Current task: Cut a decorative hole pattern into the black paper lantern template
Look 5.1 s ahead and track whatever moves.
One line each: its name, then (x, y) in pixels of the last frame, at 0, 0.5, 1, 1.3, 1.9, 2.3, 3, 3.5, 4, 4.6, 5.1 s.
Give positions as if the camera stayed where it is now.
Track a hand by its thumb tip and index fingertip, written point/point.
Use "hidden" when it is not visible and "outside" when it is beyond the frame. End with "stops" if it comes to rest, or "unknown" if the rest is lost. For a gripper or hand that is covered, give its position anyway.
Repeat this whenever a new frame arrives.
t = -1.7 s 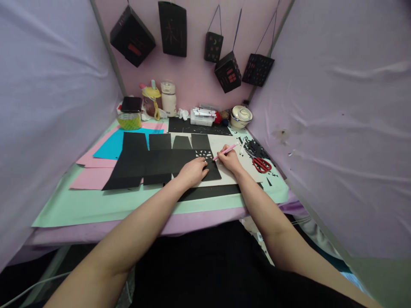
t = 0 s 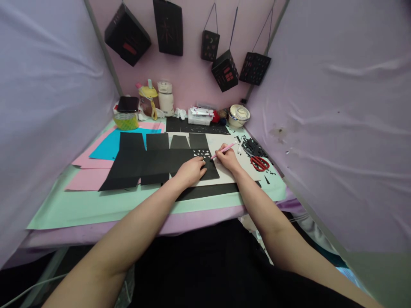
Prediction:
pink craft knife: (224, 151) (223, 151) (222, 151) (222, 150) (224, 150) (225, 150) (223, 151) (228, 160) (226, 159) (224, 160) (223, 161)
right hand: (216, 152)/(220, 153) (216, 152)/(220, 154) (214, 153)/(219, 154) (215, 152)/(219, 154) (217, 152)/(221, 153) (217, 151)/(221, 153) (214, 149)/(215, 146) (218, 158)/(218, 159) (216, 158)/(216, 162) (215, 159)/(215, 163) (214, 160)/(214, 164)

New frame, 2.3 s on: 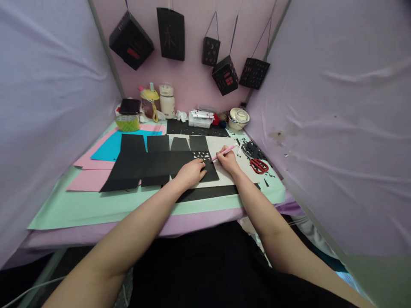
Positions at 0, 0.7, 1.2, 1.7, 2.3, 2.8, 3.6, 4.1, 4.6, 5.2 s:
pink craft knife: (225, 152) (223, 153) (227, 162) (225, 161) (224, 162) (223, 163) (225, 162) (226, 161) stops
left hand: (206, 170)/(206, 169) (207, 172)/(206, 168) (210, 175)/(207, 168) (210, 175)/(207, 168) (210, 175)/(207, 168) (210, 175)/(207, 168) (210, 175)/(207, 168) (210, 175)/(207, 169) (210, 175)/(208, 169) (216, 180)/(208, 168)
right hand: (217, 153)/(221, 155) (214, 151)/(215, 148) (218, 160)/(217, 161) (216, 160)/(216, 164) (215, 161)/(215, 165) (214, 162)/(214, 166) (214, 161)/(215, 165) (218, 159)/(218, 163) (219, 158)/(217, 158) (218, 161)/(216, 160)

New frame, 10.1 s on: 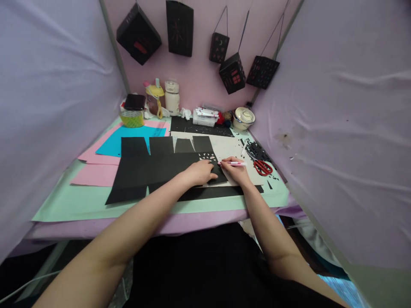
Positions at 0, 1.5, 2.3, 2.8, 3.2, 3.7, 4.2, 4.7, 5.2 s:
pink craft knife: (233, 163) (234, 159) (236, 168) (233, 164) (236, 166) (228, 170) stops
left hand: (217, 176)/(213, 170) (216, 161)/(216, 163) stops
right hand: (222, 162)/(222, 163) (233, 167)/(235, 155) (237, 169)/(236, 168) (236, 176)/(233, 168) (237, 172)/(235, 169) (233, 175)/(230, 168) (231, 172)/(227, 167) stops

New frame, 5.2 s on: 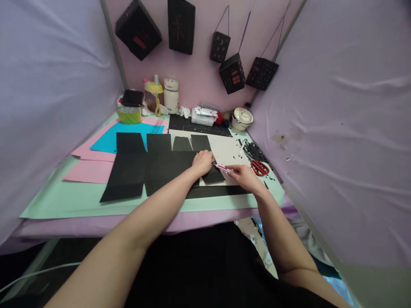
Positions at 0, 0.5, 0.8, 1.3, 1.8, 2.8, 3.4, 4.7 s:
pink craft knife: (224, 169) (223, 171) (221, 172) (225, 172) (226, 174) (221, 169) (232, 155) (252, 149)
black paper lantern template: (160, 163) (160, 163) (160, 163) (160, 163) (160, 163) (160, 162) (161, 162) (174, 163)
left hand: (212, 159)/(213, 161) (210, 158)/(212, 160) (210, 160)/(211, 161) (210, 162)/(212, 163) (210, 161)/(212, 162) (211, 164)/(213, 164) (213, 157)/(214, 157) (223, 193)/(226, 181)
right hand: (228, 171)/(223, 167) (226, 174)/(222, 168) (225, 178)/(221, 170) (230, 176)/(226, 172) (225, 179)/(222, 167) (226, 173)/(221, 168) (226, 160)/(226, 157) (246, 156)/(241, 140)

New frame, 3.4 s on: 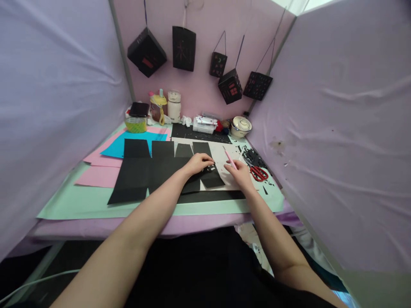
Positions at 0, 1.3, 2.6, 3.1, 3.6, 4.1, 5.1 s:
pink craft knife: (231, 161) (248, 156) (209, 160) (207, 163) (206, 165) (208, 167) (229, 162)
black paper lantern template: (164, 169) (176, 169) (173, 161) stops
left hand: (213, 163)/(214, 163) (223, 198)/(226, 187) (200, 151)/(205, 156) (197, 152)/(204, 157) (209, 158)/(215, 164) (209, 157)/(217, 165) (211, 160)/(211, 157)
right hand: (225, 166)/(225, 163) (243, 162)/(239, 147) (205, 161)/(204, 155) (206, 164)/(201, 162) (207, 170)/(206, 170) (205, 168)/(205, 174) (217, 158)/(218, 158)

